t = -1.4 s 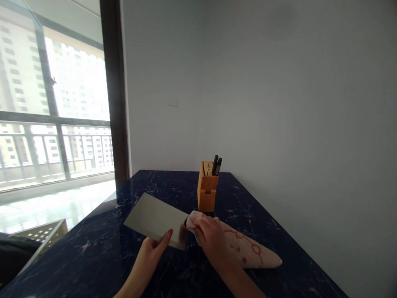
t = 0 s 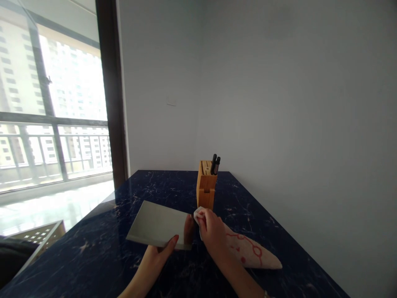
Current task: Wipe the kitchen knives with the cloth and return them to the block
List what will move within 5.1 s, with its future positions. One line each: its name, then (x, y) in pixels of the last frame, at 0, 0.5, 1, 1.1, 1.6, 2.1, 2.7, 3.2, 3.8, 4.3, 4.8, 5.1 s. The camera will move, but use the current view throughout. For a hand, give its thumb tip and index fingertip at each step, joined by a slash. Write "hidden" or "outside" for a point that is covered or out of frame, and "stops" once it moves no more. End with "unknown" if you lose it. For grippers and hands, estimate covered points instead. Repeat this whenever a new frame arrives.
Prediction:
steel cleaver with black handle: (167, 227) (166, 226) (165, 226) (164, 225) (165, 225) (163, 226) (166, 228) (150, 222) (176, 218) (223, 147) (217, 151) (203, 147)
pink cloth with red pattern: (239, 247) (237, 245) (247, 251) (249, 251) (258, 256) (258, 257) (244, 256) (244, 255) (236, 250) stops
left hand: (178, 237)/(175, 237) (177, 237)/(174, 241) (175, 235)/(171, 237) (175, 234)/(171, 235) (174, 235)/(170, 233) (172, 234)/(170, 235) (179, 237)/(178, 238) (158, 226)/(153, 243) (167, 227)/(176, 228) (175, 233)/(179, 246) (178, 235)/(182, 251) (180, 242)/(183, 260)
right hand: (203, 218)/(199, 216) (198, 224)/(194, 223) (210, 219)/(205, 219) (211, 220)/(206, 219) (220, 222)/(214, 220) (215, 227)/(210, 221) (201, 225)/(197, 223) (205, 227)/(200, 225) (211, 197)/(207, 198) (242, 128)/(240, 129) (226, 126)/(226, 129) (198, 130)/(203, 129)

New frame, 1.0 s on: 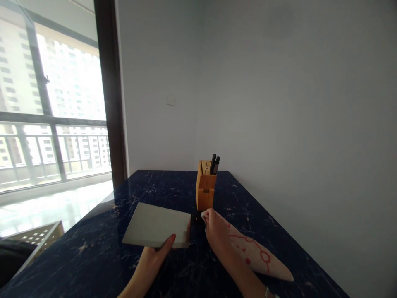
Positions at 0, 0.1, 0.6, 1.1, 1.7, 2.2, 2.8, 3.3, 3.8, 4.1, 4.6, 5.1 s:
steel cleaver with black handle: (165, 226) (164, 225) (164, 225) (163, 226) (166, 228) (149, 222) (176, 218) (222, 147) (216, 151) (203, 147) (203, 156) (202, 155)
pink cloth with red pattern: (247, 250) (248, 250) (257, 255) (257, 256) (243, 255) (244, 254) (235, 249) stops
left hand: (175, 235)/(171, 237) (174, 234)/(170, 235) (174, 235)/(169, 233) (172, 234)/(169, 235) (179, 237)/(177, 238) (157, 226)/(152, 243) (167, 227)/(175, 228) (175, 233)/(178, 246) (178, 235)/(182, 251) (180, 241)/(183, 260) stops
right hand: (210, 218)/(205, 219) (211, 220)/(205, 219) (219, 221)/(214, 219) (215, 227)/(210, 221) (201, 224)/(196, 223) (205, 227)/(200, 225) (210, 197)/(206, 197) (242, 128)/(240, 129) (225, 125)/(225, 129) (197, 130)/(203, 129) (198, 149)/(205, 149) (211, 162)/(215, 159)

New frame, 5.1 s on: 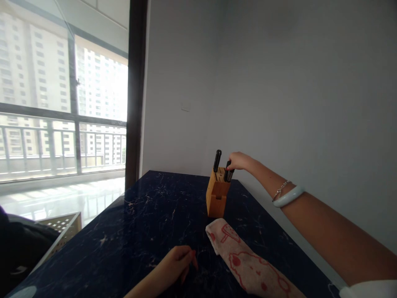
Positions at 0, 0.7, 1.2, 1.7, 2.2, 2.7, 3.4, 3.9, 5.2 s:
small knife with black handle: (227, 171) (230, 147) (191, 234) (176, 227) (188, 226) (192, 231) (193, 233) (195, 235) (196, 238)
pink cloth with red pattern: (247, 261) (247, 261) (247, 261) (247, 261) (257, 268) (254, 267) (255, 268) (255, 269) (252, 266)
left hand: (197, 248)/(197, 267) (195, 247)/(197, 265) (186, 231)/(201, 249) (184, 233)/(187, 236) (185, 232)/(190, 239) (189, 235)/(191, 244) (190, 236)/(191, 245) (192, 237)/(193, 246) (193, 242)/(193, 252)
right hand: (227, 170)/(231, 167) (231, 133)/(234, 135) (198, 251)/(188, 243) (195, 272)/(186, 248) (218, 245)/(216, 240) (219, 247)/(211, 252) (215, 243)/(215, 237) (213, 245)/(213, 241) (213, 245)/(208, 245)

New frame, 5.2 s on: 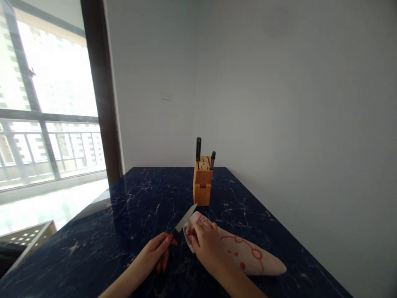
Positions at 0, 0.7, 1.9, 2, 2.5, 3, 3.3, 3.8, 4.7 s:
small knife with black handle: (177, 231) (177, 232) (179, 237) stops
pink cloth with red pattern: (234, 248) (244, 246) (233, 243) (233, 243) (229, 243) (239, 245) (243, 246) (247, 247) (244, 246)
left hand: (173, 235)/(176, 245) (173, 235)/(176, 245) (176, 243)/(177, 251) stops
right hand: (195, 235)/(190, 235) (208, 227)/(202, 229) (195, 227)/(191, 225) (192, 231)/(189, 228) (189, 233)/(186, 234) (199, 223)/(196, 223) (205, 218)/(202, 217) (207, 217)/(205, 217) (201, 225)/(198, 225)

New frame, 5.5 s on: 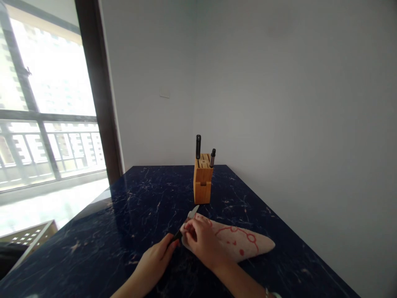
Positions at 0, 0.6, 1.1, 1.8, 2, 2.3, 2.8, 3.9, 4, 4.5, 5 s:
pink cloth with red pattern: (230, 240) (230, 240) (232, 240) (245, 240) (247, 241) (236, 239) (226, 241) stops
right hand: (192, 231)/(187, 229) (189, 238)/(186, 234) (194, 230)/(189, 228) (210, 213)/(204, 209) (211, 212)/(207, 207) (198, 223)/(193, 218) (186, 235)/(183, 232) (189, 233)/(185, 233) stops

